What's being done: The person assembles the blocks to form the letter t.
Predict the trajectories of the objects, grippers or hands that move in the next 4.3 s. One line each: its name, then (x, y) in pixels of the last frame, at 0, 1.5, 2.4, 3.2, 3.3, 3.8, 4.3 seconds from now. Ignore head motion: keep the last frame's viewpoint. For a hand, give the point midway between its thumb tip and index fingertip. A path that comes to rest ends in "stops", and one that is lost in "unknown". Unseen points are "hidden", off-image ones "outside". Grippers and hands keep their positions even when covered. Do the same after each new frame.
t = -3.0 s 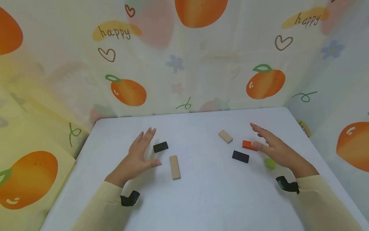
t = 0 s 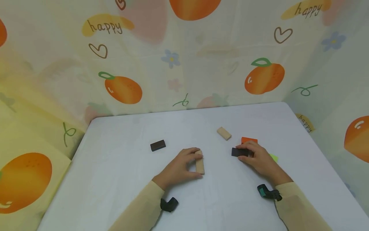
dark brown block: (240, 152) (226, 153) (208, 146) stops
right hand: (234, 152) (219, 152) (202, 146) stops

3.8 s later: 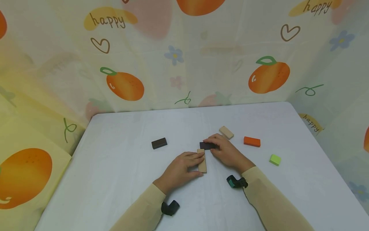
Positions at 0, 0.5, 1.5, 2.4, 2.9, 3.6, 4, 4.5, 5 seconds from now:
left hand: (200, 165) (200, 165) (200, 165) (183, 144) (157, 131) (154, 134) (158, 141) stops

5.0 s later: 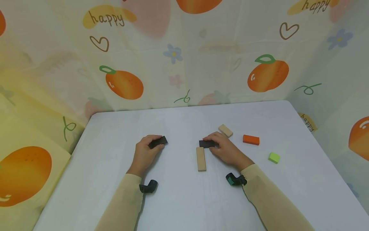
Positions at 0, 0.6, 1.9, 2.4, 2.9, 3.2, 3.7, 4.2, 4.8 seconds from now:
dark brown block: (159, 142) (162, 143) (177, 145) (185, 145) (189, 145) (189, 145) (191, 144) stops
left hand: (159, 141) (164, 142) (179, 145) (186, 144) (188, 143) (184, 144) stops

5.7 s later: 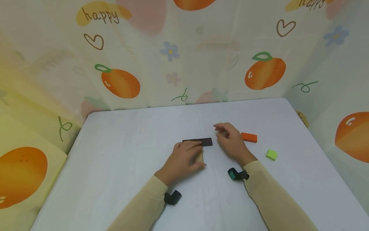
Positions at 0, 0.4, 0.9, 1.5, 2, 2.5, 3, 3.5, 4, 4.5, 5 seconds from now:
short light wooden block: (223, 128) (223, 128) (222, 129) (220, 130) (220, 130) (219, 130) (214, 129) (207, 130) (203, 130) (198, 131) (197, 132)
right hand: (212, 129) (220, 126) (216, 129) (217, 130) (217, 130) (216, 129) (211, 129) (204, 128) (200, 127) (196, 129) (194, 129)

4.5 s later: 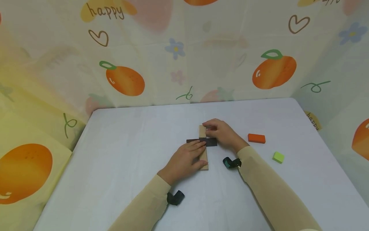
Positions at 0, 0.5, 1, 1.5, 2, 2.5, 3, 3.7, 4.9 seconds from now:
right hand: (201, 128) (199, 129) (198, 129) (198, 129) (197, 128) (199, 122) (209, 114) (226, 115) (269, 130)

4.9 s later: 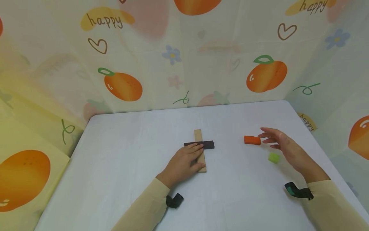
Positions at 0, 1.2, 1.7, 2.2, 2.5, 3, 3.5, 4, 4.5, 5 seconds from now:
small lime green block: (274, 158) (274, 158) (275, 158) (274, 158) (274, 156) (267, 155) (253, 158) (240, 162) (227, 166) (219, 172)
right hand: (263, 131) (267, 155) (269, 155) (270, 156) (270, 155) (263, 154) (249, 157) (237, 161) (223, 166) (214, 170)

